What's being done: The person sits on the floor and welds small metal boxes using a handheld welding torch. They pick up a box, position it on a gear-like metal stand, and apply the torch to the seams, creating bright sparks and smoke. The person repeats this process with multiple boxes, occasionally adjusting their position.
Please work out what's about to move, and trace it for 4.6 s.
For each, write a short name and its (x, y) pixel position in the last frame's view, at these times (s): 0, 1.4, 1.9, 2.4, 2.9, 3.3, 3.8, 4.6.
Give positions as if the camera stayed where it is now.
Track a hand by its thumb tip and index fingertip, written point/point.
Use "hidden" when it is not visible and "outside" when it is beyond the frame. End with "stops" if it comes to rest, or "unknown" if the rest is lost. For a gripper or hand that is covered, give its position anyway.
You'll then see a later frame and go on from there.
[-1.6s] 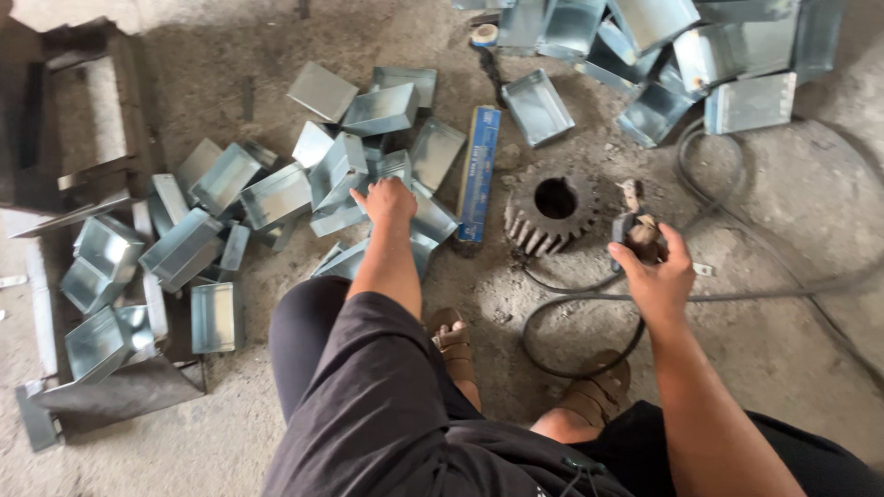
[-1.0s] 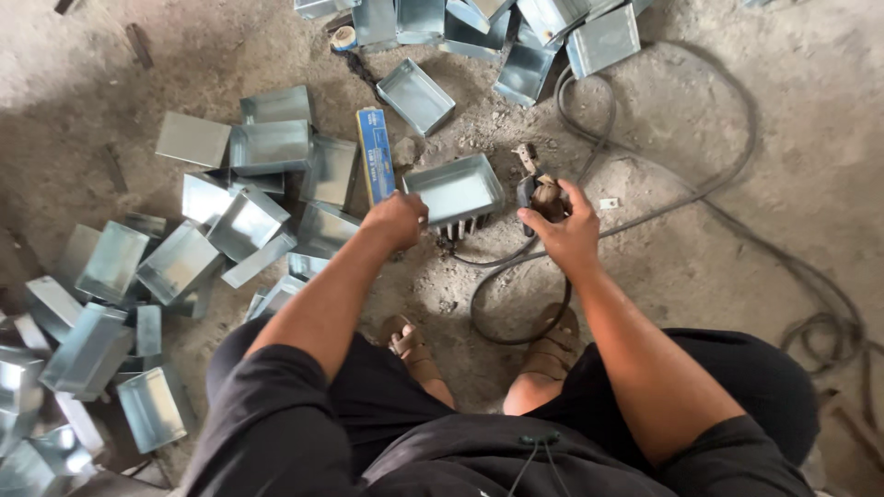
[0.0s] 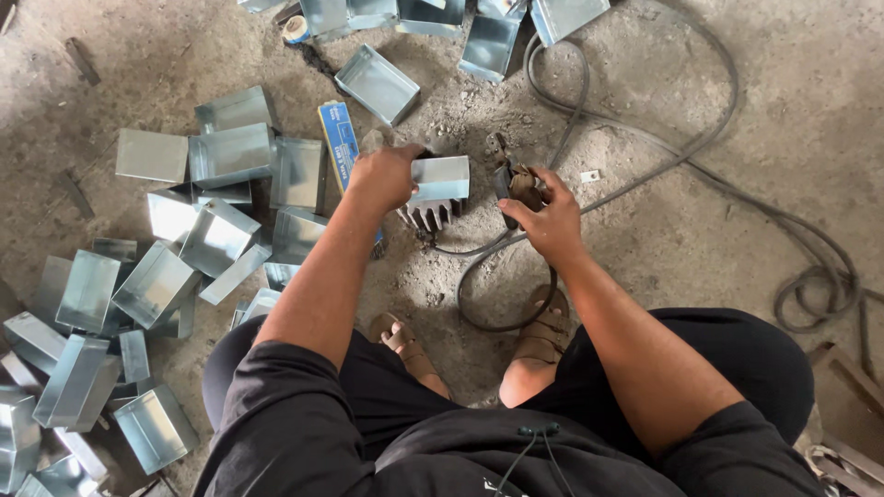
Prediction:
small galvanized metal box: (435, 179) (433, 172) (434, 174) (434, 165) (434, 157) (432, 165) (440, 166) (444, 167)
left hand: (413, 185)/(416, 157) (417, 187)/(402, 161) (418, 184)/(397, 158) (418, 183)/(393, 144) (415, 164)/(400, 115) (416, 183)/(423, 176) (412, 167)/(422, 145) (416, 168)/(409, 161)
right hand: (503, 204)/(528, 171) (489, 216)/(519, 173) (493, 216)/(515, 174) (498, 211)/(520, 176) stops

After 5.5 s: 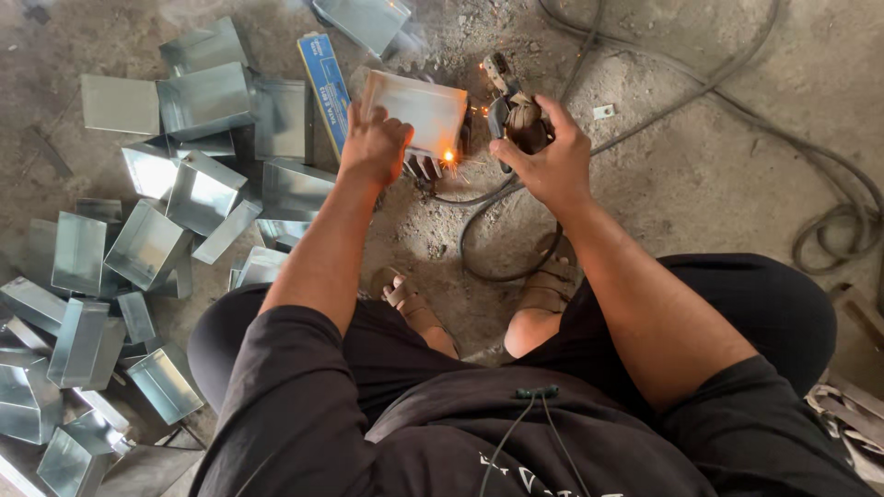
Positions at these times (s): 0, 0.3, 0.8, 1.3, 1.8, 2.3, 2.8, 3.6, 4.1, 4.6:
small galvanized metal box: (414, 113) (409, 117) (392, 109) (417, 130) (422, 118) (427, 133) (431, 122) stops
welding torch (electrode holder with cable): (518, 116) (518, 120) (515, 123) (518, 127) (515, 126) (513, 133) stops
left hand: (399, 140)/(406, 131) (387, 131)/(335, 136) (351, 133)/(337, 118) (378, 118)/(391, 118) (396, 127)/(393, 100) (399, 118)/(413, 113) (404, 124)/(410, 105) (408, 125)/(409, 102) (408, 123)/(409, 107) (404, 119)/(403, 95)
right hand: (495, 143)/(535, 98) (495, 146)/(535, 101) (494, 149)/(534, 103) (494, 151)/(533, 107) (493, 155)/(530, 109) (492, 158)/(529, 111) (494, 161)/(528, 115) stops

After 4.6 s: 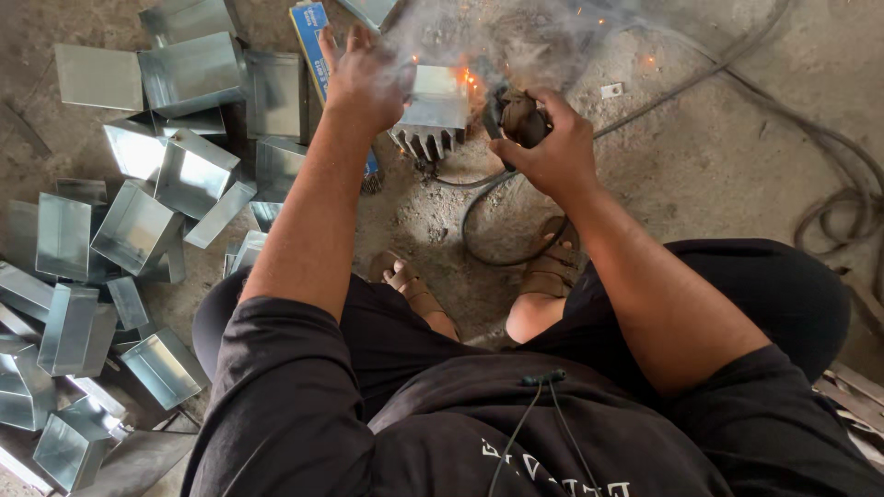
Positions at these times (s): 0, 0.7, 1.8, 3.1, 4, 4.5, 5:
small galvanized metal box: (435, 98) (431, 92) (402, 87) (430, 85) stops
welding torch (electrode holder with cable): (517, 115) (519, 113) (526, 97) (516, 117) (516, 119) (520, 119) (521, 113)
left hand: (401, 97)/(400, 72) (401, 99)/(408, 81) (369, 106)/(329, 87) (399, 91)/(405, 73) (396, 81)/(401, 74) (378, 55)/(386, 56) (404, 91)/(407, 66)
right hand: (494, 143)/(528, 94) (502, 143)/(527, 102) (506, 124)/(546, 80) (496, 145)/(527, 98) (492, 144)/(526, 99) (501, 142)/(528, 101) (501, 136)/(536, 90)

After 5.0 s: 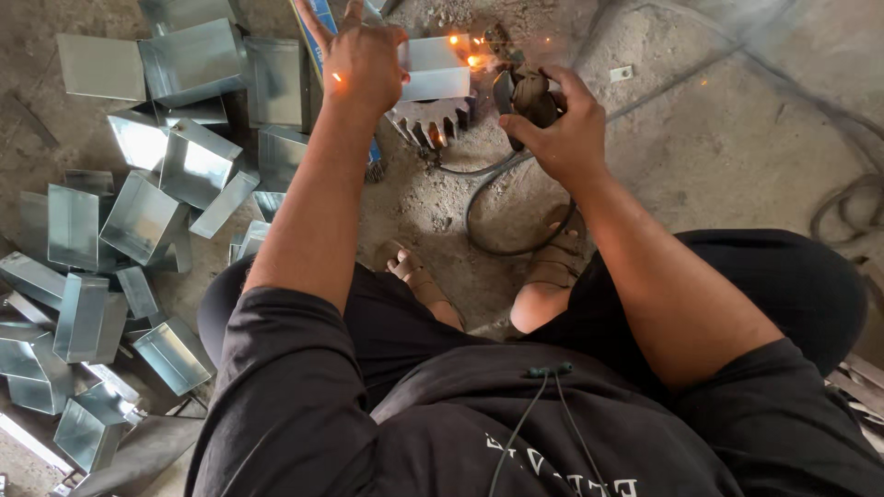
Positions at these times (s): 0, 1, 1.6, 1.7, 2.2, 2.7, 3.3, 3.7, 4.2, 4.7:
small galvanized metal box: (432, 69) (434, 66) (406, 19) (409, 26) (435, 67) (446, 72) (448, 68) stops
welding torch (electrode holder with cable): (526, 95) (522, 100) (530, 81) (532, 78) (533, 79) (530, 90) stops
left hand: (405, 72)/(407, 45) (386, 55)/(389, 51) (423, 87)/(411, 34) (416, 87)/(418, 71) (415, 86)/(418, 18) (412, 63)/(421, 51) (414, 67)/(418, 48) (405, 50)/(417, 40) (414, 70)/(418, 49) (413, 65)/(421, 45)
right hand: (505, 120)/(542, 70) (500, 127)/(529, 85) (508, 109)/(549, 55) (509, 109)/(550, 56) (511, 107)/(549, 62) (508, 116)/(542, 70) (507, 119)/(540, 74) (518, 114)/(539, 76) (510, 107)/(541, 64) (506, 114)/(537, 69)

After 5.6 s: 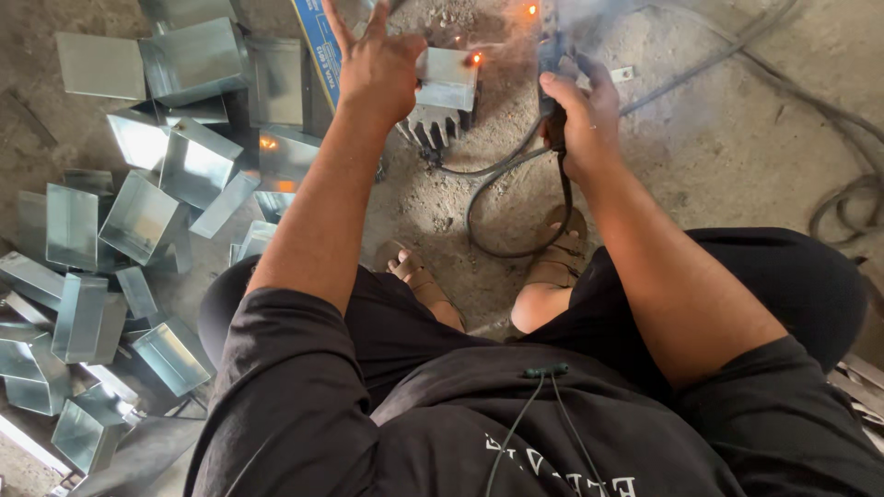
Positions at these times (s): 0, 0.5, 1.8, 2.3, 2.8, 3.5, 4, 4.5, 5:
small galvanized metal box: (443, 79) (427, 106) (466, 3) outside hidden hidden hidden hidden hidden
welding torch (electrode holder with cable): (554, 72) (573, 54) (571, 48) (580, 54) (573, 55) (556, 73) (612, 38) (586, 49) (564, 60)
left hand: (411, 77)/(418, 55) (400, 120)/(402, 88) (426, 1)/outside outside unknown
right hand: (547, 80)/(570, 52) (549, 64)/(573, 48) (540, 58)/(567, 51) (550, 62)/(576, 60) (549, 61)/(567, 61) (531, 104)/(556, 64) (570, 66)/(609, 34) (577, 56)/(576, 44) (553, 73)/(558, 49)

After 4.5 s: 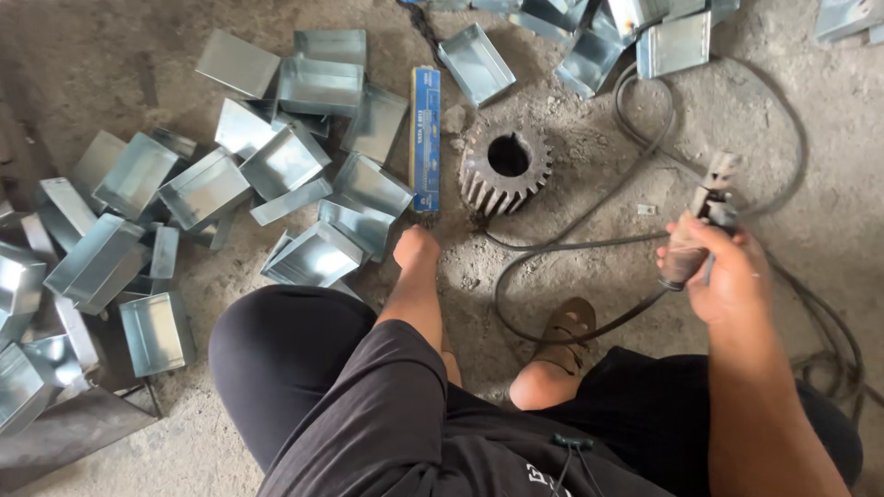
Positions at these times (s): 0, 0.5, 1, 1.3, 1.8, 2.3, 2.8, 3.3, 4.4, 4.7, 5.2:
welding torch (electrode holder with cable): (702, 221) (675, 220) (681, 211) (668, 210) (687, 235) (760, 251) (715, 268) (680, 263) (699, 266) (653, 310) (638, 308)
welding rod: hidden hidden (436, 242) (438, 262) (427, 268) (467, 270) (558, 250) (512, 277) (525, 218) (494, 188) (508, 152)
left hand: (427, 235)/(424, 234) (428, 230)/(426, 232) (440, 287)/(433, 279) (440, 321)/(434, 313) (416, 266)/(411, 250) (503, 154)/(500, 159) (553, 265)/(556, 250) (574, 273)/(589, 258) (490, 224)/(489, 214) (459, 186)/(436, 180) (460, 138)/(451, 129)
right hand: (695, 223)/(692, 213) (665, 226)/(669, 210) (667, 222)/(675, 206) (650, 224)/(663, 202) (682, 235)/(666, 216) (741, 275)/(736, 227) (677, 290)/(698, 258) (649, 285)/(678, 247) (680, 290)/(688, 245) (634, 342)/(630, 288) (622, 334)/(621, 287)

